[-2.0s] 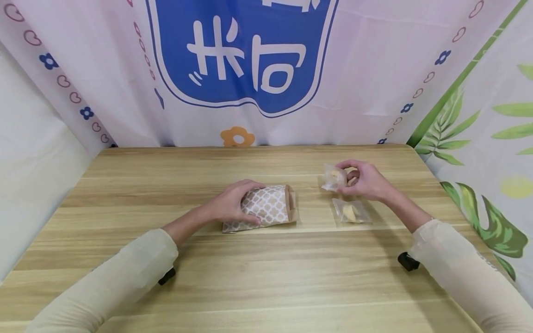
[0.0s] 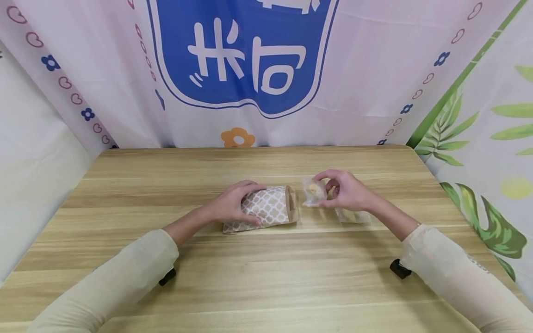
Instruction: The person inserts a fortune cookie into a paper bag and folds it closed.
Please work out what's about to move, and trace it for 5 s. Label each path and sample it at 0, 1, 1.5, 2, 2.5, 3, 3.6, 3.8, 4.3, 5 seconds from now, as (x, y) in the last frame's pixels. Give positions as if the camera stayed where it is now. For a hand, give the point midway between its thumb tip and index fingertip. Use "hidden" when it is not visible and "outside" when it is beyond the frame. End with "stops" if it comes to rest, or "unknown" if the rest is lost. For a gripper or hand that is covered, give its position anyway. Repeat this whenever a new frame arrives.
wrapped fortune cookie: (314, 191) (302, 201) (298, 201) (297, 202) (296, 201) (296, 201) (293, 204) (292, 205) hidden hidden
right hand: (309, 194) (297, 202) (291, 203) (285, 205) (285, 205) (289, 206) (287, 208) (285, 208) (282, 204) (278, 206)

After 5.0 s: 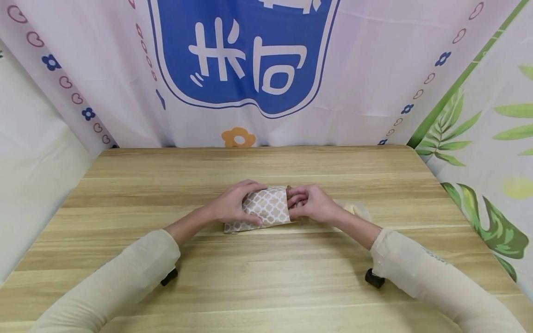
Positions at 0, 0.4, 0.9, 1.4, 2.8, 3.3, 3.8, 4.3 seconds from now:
right hand: (279, 206) (279, 205) (287, 202) (292, 200) (315, 192) (323, 192) (327, 199) (327, 204)

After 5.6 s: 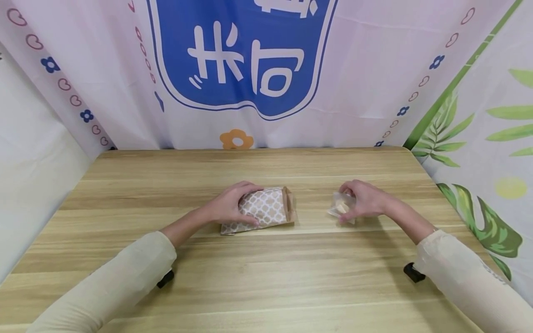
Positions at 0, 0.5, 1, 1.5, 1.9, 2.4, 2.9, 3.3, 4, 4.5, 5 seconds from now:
wrapped fortune cookie: (342, 207) (338, 203) (329, 201) (321, 201) (319, 201) (313, 201) (303, 202) (299, 202) stops
right hand: (331, 206) (327, 203) (319, 202) (312, 203) (311, 202) (306, 202) (297, 201) (292, 201) (290, 201) stops

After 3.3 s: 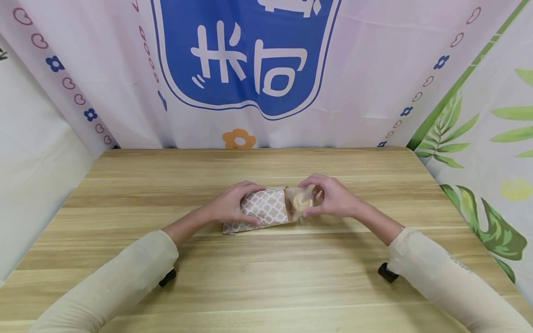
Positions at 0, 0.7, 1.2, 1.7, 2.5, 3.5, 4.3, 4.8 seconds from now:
wrapped fortune cookie: (301, 202) (298, 201) (298, 200) (297, 200) (295, 201) (293, 203) (292, 203) (289, 200)
right hand: (294, 201) (292, 201) (290, 200) (288, 199) (288, 200) (287, 203) (287, 201) (281, 199)

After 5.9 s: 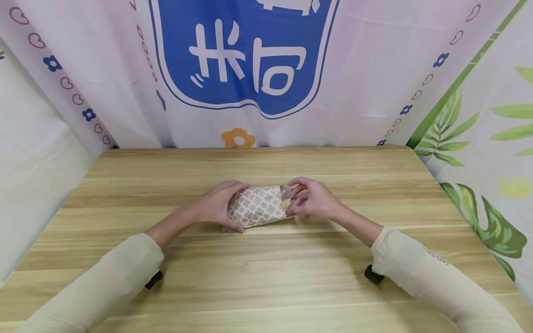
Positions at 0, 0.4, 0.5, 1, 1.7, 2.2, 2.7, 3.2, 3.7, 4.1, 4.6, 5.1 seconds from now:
patterned paper bag: (257, 206) (257, 206) (257, 206) (256, 205) (256, 206) (256, 206) (256, 205) (258, 205) (258, 206) (259, 212) (262, 216) (266, 215)
left hand: (240, 207) (239, 206) (239, 206) (239, 206) (239, 207) (239, 207) (239, 207) (238, 206) (238, 205) (240, 198) (243, 197) (250, 193)

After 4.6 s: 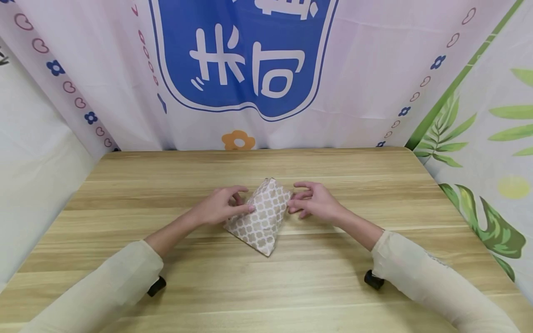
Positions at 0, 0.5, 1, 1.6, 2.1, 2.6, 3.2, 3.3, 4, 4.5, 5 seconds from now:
patterned paper bag: (262, 217) (266, 217) (269, 213) (271, 202) (272, 192) stops
left hand: (243, 198) (250, 194) (251, 184) (255, 173) (256, 173) (255, 183) (257, 188) (259, 188) (260, 192) (260, 181) (262, 172)
right hand: (284, 193) (279, 191) (275, 187) (277, 176) (278, 173) (280, 178) (279, 181) (279, 182) (280, 185) (277, 179) (277, 169)

